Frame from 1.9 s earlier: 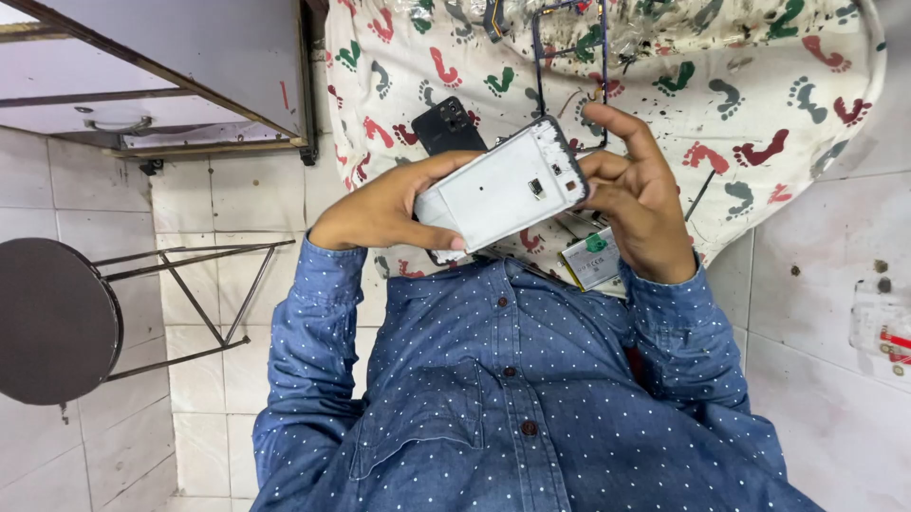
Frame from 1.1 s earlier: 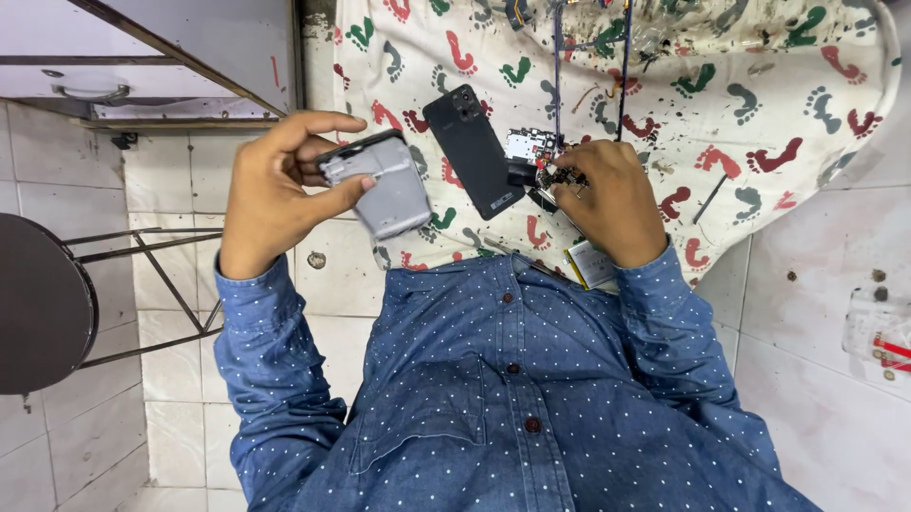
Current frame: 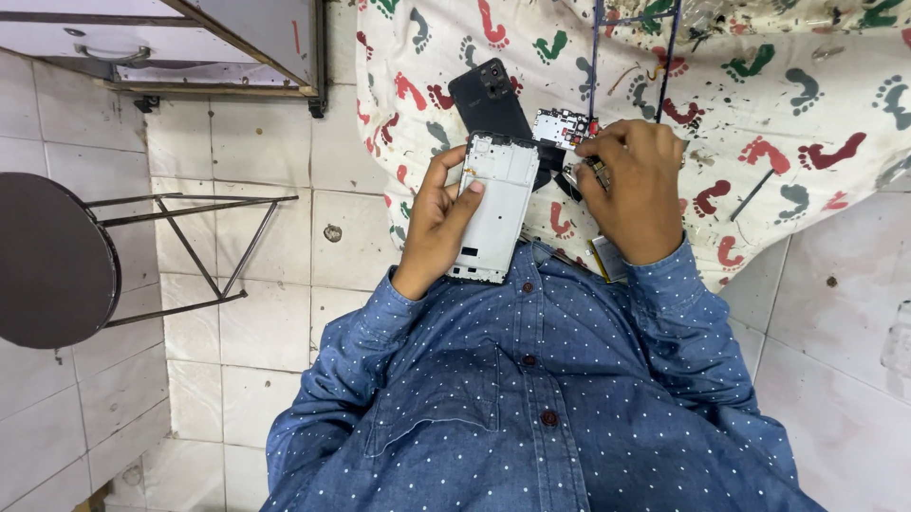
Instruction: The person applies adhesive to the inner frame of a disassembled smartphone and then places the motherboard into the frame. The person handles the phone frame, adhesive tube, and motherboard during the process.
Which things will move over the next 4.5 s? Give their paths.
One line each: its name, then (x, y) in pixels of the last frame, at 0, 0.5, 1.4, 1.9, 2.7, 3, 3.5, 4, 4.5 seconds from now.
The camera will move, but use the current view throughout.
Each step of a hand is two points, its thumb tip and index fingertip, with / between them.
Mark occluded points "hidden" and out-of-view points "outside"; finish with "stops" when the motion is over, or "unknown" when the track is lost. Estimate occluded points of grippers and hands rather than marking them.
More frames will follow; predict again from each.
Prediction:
silver phone inner frame: (492, 209) (491, 210) (507, 216) (507, 217) (512, 173) (486, 147) (470, 146) (465, 148) (462, 153)
left hand: (479, 185)/(475, 148) (459, 178)/(474, 153) (476, 188)/(497, 170) (475, 190)/(498, 174) (477, 162)/(507, 131) (454, 144)/(490, 102) (445, 149)/(453, 89) (444, 158)/(444, 96) (443, 162)/(450, 104)
right hand: (576, 166)/(579, 148) (560, 167)/(556, 150) (579, 146)/(587, 146) (612, 146)/(617, 146) (561, 235)/(559, 219) (564, 227)/(568, 205) (536, 239)/(556, 218) (524, 230)/(554, 222) (517, 234)/(542, 222)

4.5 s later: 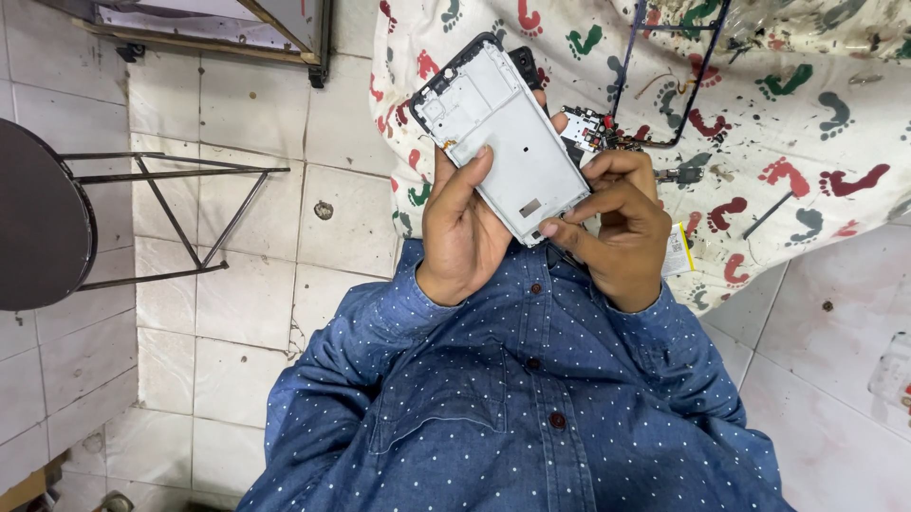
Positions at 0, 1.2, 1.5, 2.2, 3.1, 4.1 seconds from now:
silver phone inner frame: (500, 139) (517, 153) (512, 149) (508, 150) (504, 150) (480, 142)
left hand: (484, 148)/(493, 86) (487, 147)/(513, 99) (489, 150)/(499, 95) (488, 150)/(498, 95) (487, 156)/(485, 96) (470, 150)/(448, 96)
right hand: (545, 229)/(573, 220) (578, 230)/(577, 174) (579, 213)/(585, 167) (580, 218)/(583, 167) (570, 229)/(570, 172) (600, 197)/(606, 187)

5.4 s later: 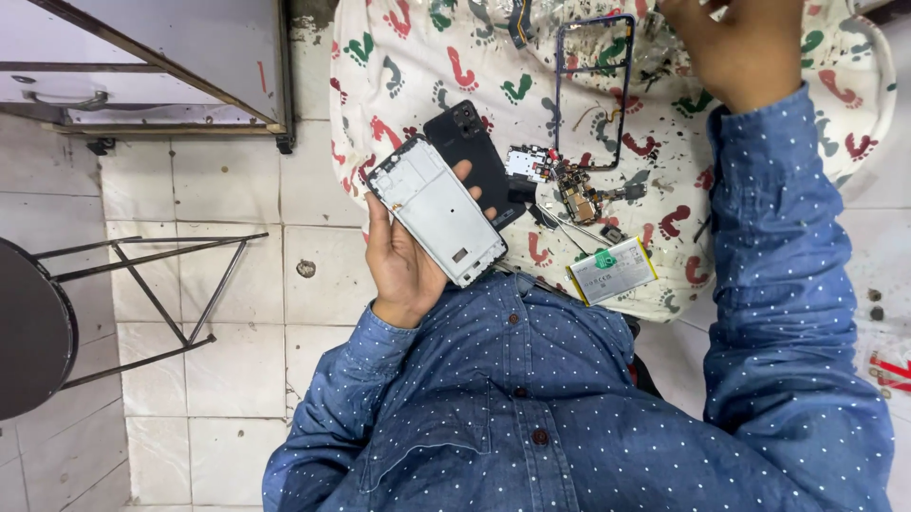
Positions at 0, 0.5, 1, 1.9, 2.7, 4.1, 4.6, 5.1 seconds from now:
silver phone inner frame: (436, 210) (430, 213) (427, 214) (438, 218) (504, 249) (489, 253) (489, 250) (502, 248)
yellow adhesive tube with blue nozzle: hidden hidden hidden (797, 75) (576, 288) (804, 192) (782, 200) (601, 219)
left hand: (363, 196)/(433, 155) (356, 198)/(431, 157) (352, 199)/(424, 157) (363, 196)/(443, 163) (517, 226)/(509, 226) (504, 234)/(515, 215) (504, 230)/(514, 214) (516, 239)/(526, 216)

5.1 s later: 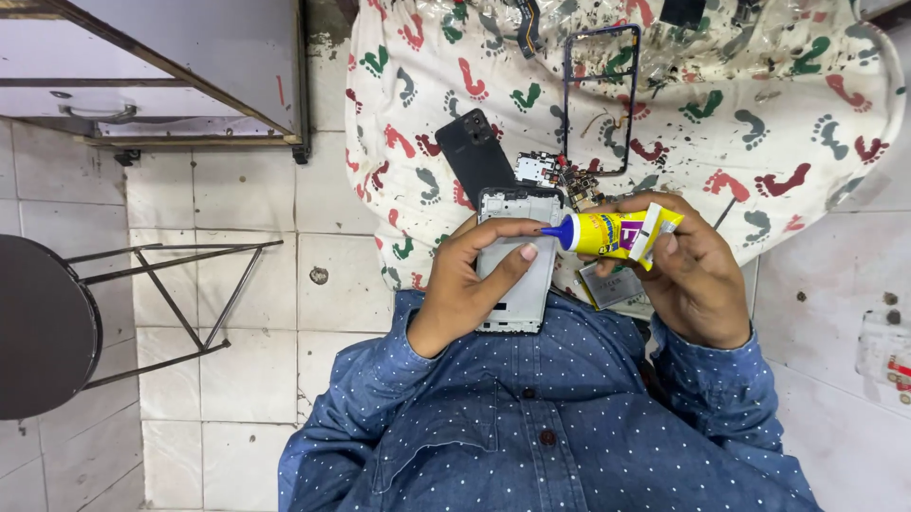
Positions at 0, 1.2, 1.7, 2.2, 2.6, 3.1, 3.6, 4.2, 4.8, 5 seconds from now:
silver phone inner frame: (515, 260) (512, 251) (510, 268) (516, 276) (516, 281) (512, 286) stops
yellow adhesive tube with blue nozzle: (612, 233) (595, 278) (632, 272) (584, 223) (581, 221) (580, 225) (576, 225) (575, 233) (567, 242) (570, 260)
left hand: (530, 251)/(539, 230) (528, 262)/(526, 247) (510, 267)/(515, 260) (516, 257)/(533, 255) (509, 267)/(474, 192) (416, 192)/(402, 163) (427, 262)/(376, 182) (433, 285)/(374, 188) (444, 242)/(485, 198) (460, 220)/(544, 207)
right hand: (670, 232)/(623, 203) (598, 316)/(588, 304) (631, 284)/(653, 263) (612, 226)/(602, 201) (608, 216)/(598, 194) (605, 221)/(598, 200) (597, 217)/(591, 195) (596, 228)/(592, 213) (588, 243)/(588, 223) (585, 261)/(597, 238)

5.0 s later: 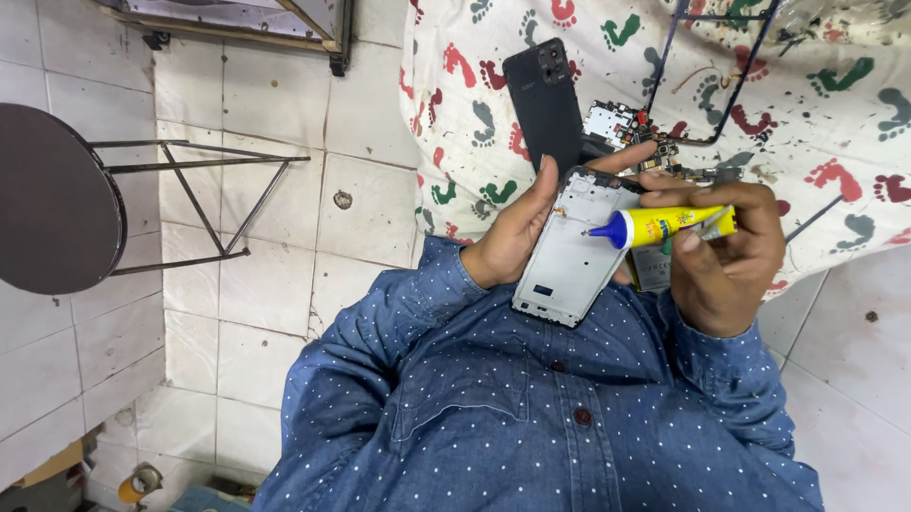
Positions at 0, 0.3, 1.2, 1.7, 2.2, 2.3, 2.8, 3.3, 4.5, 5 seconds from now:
silver phone inner frame: (575, 247) (583, 261) (488, 195) (476, 193) (477, 195) (474, 194) (481, 201) (513, 229) stops
yellow adhesive tube with blue nozzle: (662, 225) (662, 256) (591, 79) outside (541, 17) (549, 18) (631, 138) (559, 269) (549, 279) (551, 278)
left hand: (542, 156)/(641, 155) (539, 185)/(645, 181) (415, 134)/(498, 90) (404, 135)/(485, 94) (404, 134)/(489, 93) (402, 134)/(485, 93) (382, 146)/(479, 103) (408, 214)/(530, 168) (416, 230)/(528, 178) (415, 230)/(529, 170)
right hand: (683, 229)/(701, 204) (675, 282)/(720, 248) unknown

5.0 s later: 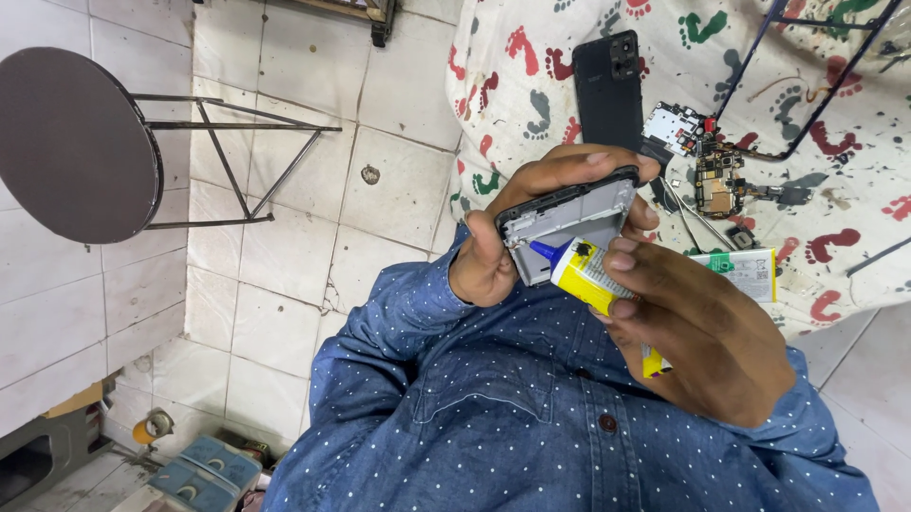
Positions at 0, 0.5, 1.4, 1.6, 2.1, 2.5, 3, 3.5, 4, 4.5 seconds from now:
silver phone inner frame: (567, 222) (568, 222) (565, 221) (566, 222) (565, 220) (570, 222) (568, 221) (559, 208) (621, 260) (635, 267)
yellow adhesive tube with blue nozzle: (598, 280) (596, 281) (597, 280) (594, 281) (594, 279) (594, 281) (590, 277) (838, 226) (719, 169) (730, 214)
left hand: (467, 217)/(596, 166) (467, 217)/(602, 165) (470, 216)/(598, 163) (470, 216)/(597, 161) (470, 213)/(598, 161) (474, 215)/(605, 162) (475, 209)/(602, 166) (465, 155)/(576, 118) (571, 213)/(623, 195) (597, 236)/(613, 200)
right hand: (605, 326)/(626, 309) (606, 330)/(623, 314) (604, 323)/(625, 305) (606, 326)/(622, 307) (604, 326)/(621, 307) (605, 325)/(624, 308) (601, 315)/(624, 301) (804, 254)/(862, 226) (674, 216)/(753, 209) (671, 234)/(764, 247)

